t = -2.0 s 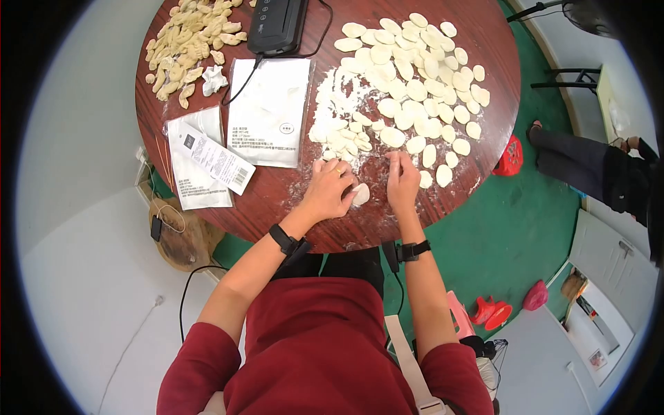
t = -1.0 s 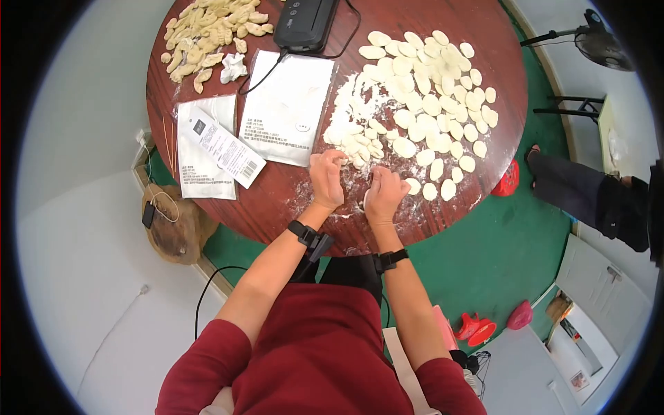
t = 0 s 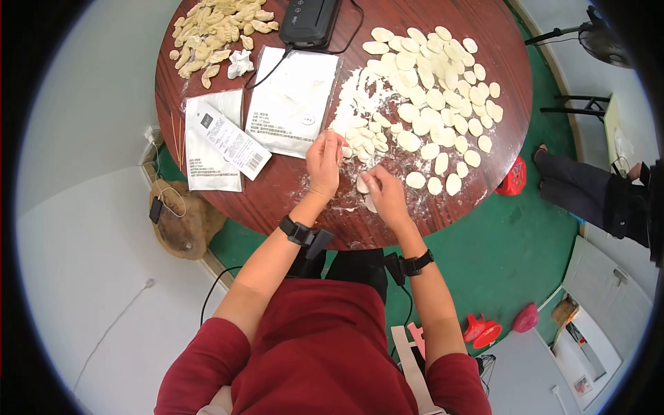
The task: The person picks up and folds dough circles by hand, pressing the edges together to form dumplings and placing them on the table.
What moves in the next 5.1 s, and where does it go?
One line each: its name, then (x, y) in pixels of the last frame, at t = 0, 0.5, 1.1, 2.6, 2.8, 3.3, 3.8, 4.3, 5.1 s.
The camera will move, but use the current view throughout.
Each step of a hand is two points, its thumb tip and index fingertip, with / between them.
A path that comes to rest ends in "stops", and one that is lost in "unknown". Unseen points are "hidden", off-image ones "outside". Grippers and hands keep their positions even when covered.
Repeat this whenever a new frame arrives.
flat dough circle: (370, 203) (375, 201) (383, 197) (379, 199) (364, 193) (334, 193) (391, 177) (380, 194) hidden
flat dough circle: (362, 184) (341, 190) hidden hidden hidden (307, 186) (333, 190) (349, 183) hidden
left hand: (326, 131)/(343, 144) (340, 184)/(341, 176) (352, 175)/(351, 158) (374, 193)/(384, 187) (360, 195)/(359, 191) (305, 188)/(302, 184) (333, 191)/(329, 183) (345, 183)/(338, 174) (380, 174)/(392, 147)
right hand: (364, 177)/(368, 181) (380, 189)/(388, 189) (388, 170)/(396, 160) (413, 158)/(414, 143) (407, 149)/(400, 143) (340, 198)/(340, 184) (397, 190)/(399, 184) (404, 178)/(405, 166) (378, 166)/(393, 144)

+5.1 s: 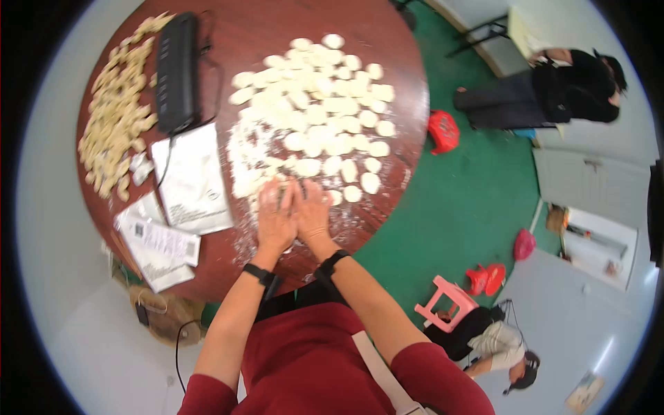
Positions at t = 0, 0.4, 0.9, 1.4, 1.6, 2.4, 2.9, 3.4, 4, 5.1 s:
flat dough circle: hidden hidden hidden (305, 234) (307, 232) (317, 223) (317, 223) (313, 220) (313, 221) hidden
left hand: (295, 211)/(290, 184) (305, 213)/(290, 183) (297, 225)/(285, 193) (261, 220)/(259, 206) (268, 225)/(264, 209) (260, 214)/(255, 200) (271, 255)/(275, 243) (270, 253)/(266, 236) (269, 245)/(266, 238) (278, 206)/(273, 187)
right hand: (291, 203)/(294, 178) (288, 199)/(293, 176) (296, 204)/(296, 188) (301, 239)/(303, 226) (302, 237)/(303, 225) (265, 228)/(264, 224) (347, 179)/(346, 173) (314, 226)/(316, 212) (315, 239)/(315, 235) (284, 206)/(278, 186)

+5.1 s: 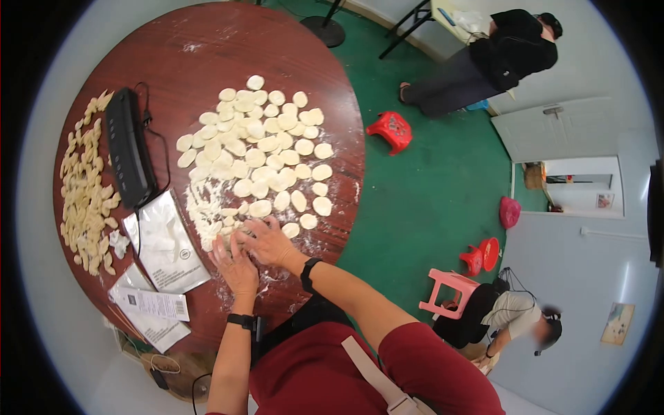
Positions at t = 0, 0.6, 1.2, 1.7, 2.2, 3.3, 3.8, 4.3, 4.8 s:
flat dough circle: hidden hidden (282, 255) (282, 255) (282, 255) hidden hidden (243, 268) (254, 266)
flat dough circle: hidden hidden (250, 286) (247, 285) (247, 288) (243, 269) (237, 276) (242, 278) (253, 276)
left hand: (243, 250)/(233, 235) (247, 252)/(232, 236) (236, 264)/(226, 252) (246, 289)/(241, 276) (245, 286)/(238, 283) (237, 265)/(235, 263) (229, 273)/(226, 268) (239, 277)/(237, 275) (251, 273)/(250, 272)
right hand: (248, 249)/(238, 233) (248, 243)/(244, 224) (334, 215)/(342, 198) (353, 203)/(363, 200) (330, 218)/(337, 212) (263, 266)/(259, 251) (244, 274)/(244, 268) (242, 271)/(243, 268) (252, 266)/(255, 266)

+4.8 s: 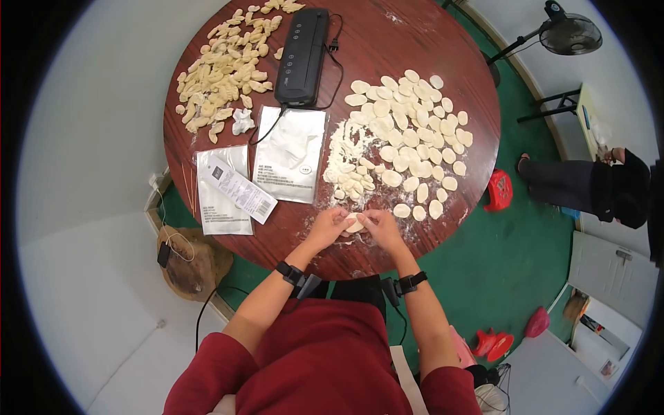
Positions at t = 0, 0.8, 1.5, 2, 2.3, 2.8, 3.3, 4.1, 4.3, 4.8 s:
flat dough circle: (355, 219) (377, 228) (409, 198) (432, 159) (421, 122) (386, 79) hidden hidden hidden hidden
flat dough circle: (353, 225) (336, 223) (350, 214) (359, 174) (369, 165) (365, 175) (366, 160) hidden hidden hidden
left hand: (353, 222)/(351, 221) (338, 229)/(336, 215) (351, 212)/(349, 210) (363, 175)/(358, 174) (378, 172)/(368, 163) (372, 177)/(362, 172) (365, 168)/(364, 166) (346, 197)/(332, 187) (347, 197)/(335, 188) (338, 191)/(329, 189)
right hand: (360, 217)/(359, 219) (375, 227)/(380, 223) (411, 196)/(411, 192) (434, 160)/(434, 156) (421, 122)/(420, 114) (385, 81)/(385, 71) (386, 125)/(385, 127) (369, 168)/(363, 155) (372, 167)/(363, 156) (351, 152)/(347, 140)

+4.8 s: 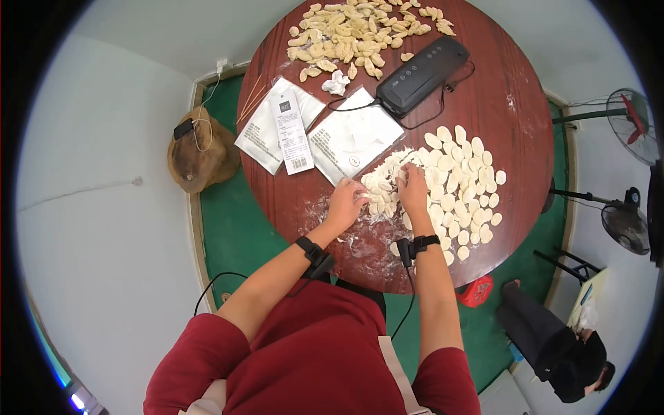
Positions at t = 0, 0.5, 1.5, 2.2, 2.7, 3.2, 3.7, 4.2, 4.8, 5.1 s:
small oval dough piece: (403, 174) (409, 224) (370, 246) hidden hidden hidden hidden (377, 244) (373, 239) (367, 234)
small round dough piece: hidden hidden (343, 221) hidden hidden hidden hidden hidden (328, 226) (328, 226)
left hand: (367, 198)/(362, 191) (397, 177)/(403, 170) (343, 222)/(343, 218) (369, 207)/(377, 195) (373, 215)/(387, 203) (376, 214)/(384, 195) (377, 211)/(381, 191) (364, 209)/(370, 207) (368, 237)/(369, 234) (363, 230)/(360, 231)
right hand: (399, 177)/(404, 167) (406, 225)/(411, 222) (407, 203)/(415, 196) (380, 221)/(386, 213) (372, 217)/(380, 210) (375, 214)/(392, 207) (381, 212)/(397, 204) (416, 228)/(408, 218) (416, 225)/(404, 221) (371, 232)/(376, 236)

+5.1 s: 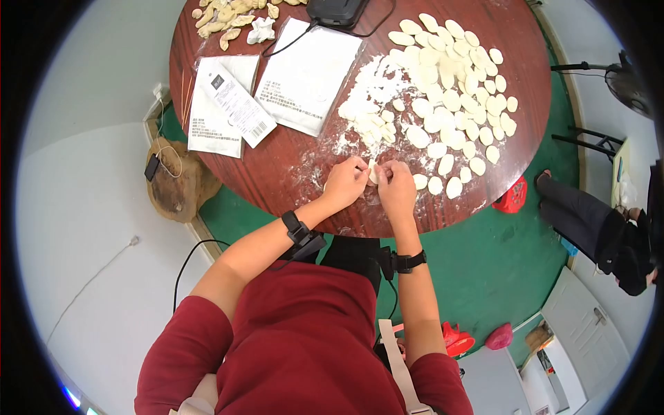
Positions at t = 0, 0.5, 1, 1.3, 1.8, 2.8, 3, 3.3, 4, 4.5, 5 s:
left hand: (367, 171)/(365, 174) (354, 155)/(353, 146) (363, 168)/(361, 150) (366, 169)/(361, 148) (360, 186)/(372, 179) (331, 138)/(335, 145) (334, 160)/(332, 160) (365, 182)/(373, 169) (350, 190)/(367, 166) (349, 194)/(375, 177) (333, 191)/(347, 184)
right hand: (378, 169)/(385, 171) (387, 147)/(396, 142) (375, 150)/(383, 139) (378, 148)/(388, 138) (410, 147)/(413, 142) (390, 190)/(387, 181) (404, 168)/(405, 161) (396, 136)/(409, 128) (384, 145)/(382, 130) (405, 138)/(410, 133) (370, 147)/(367, 134)

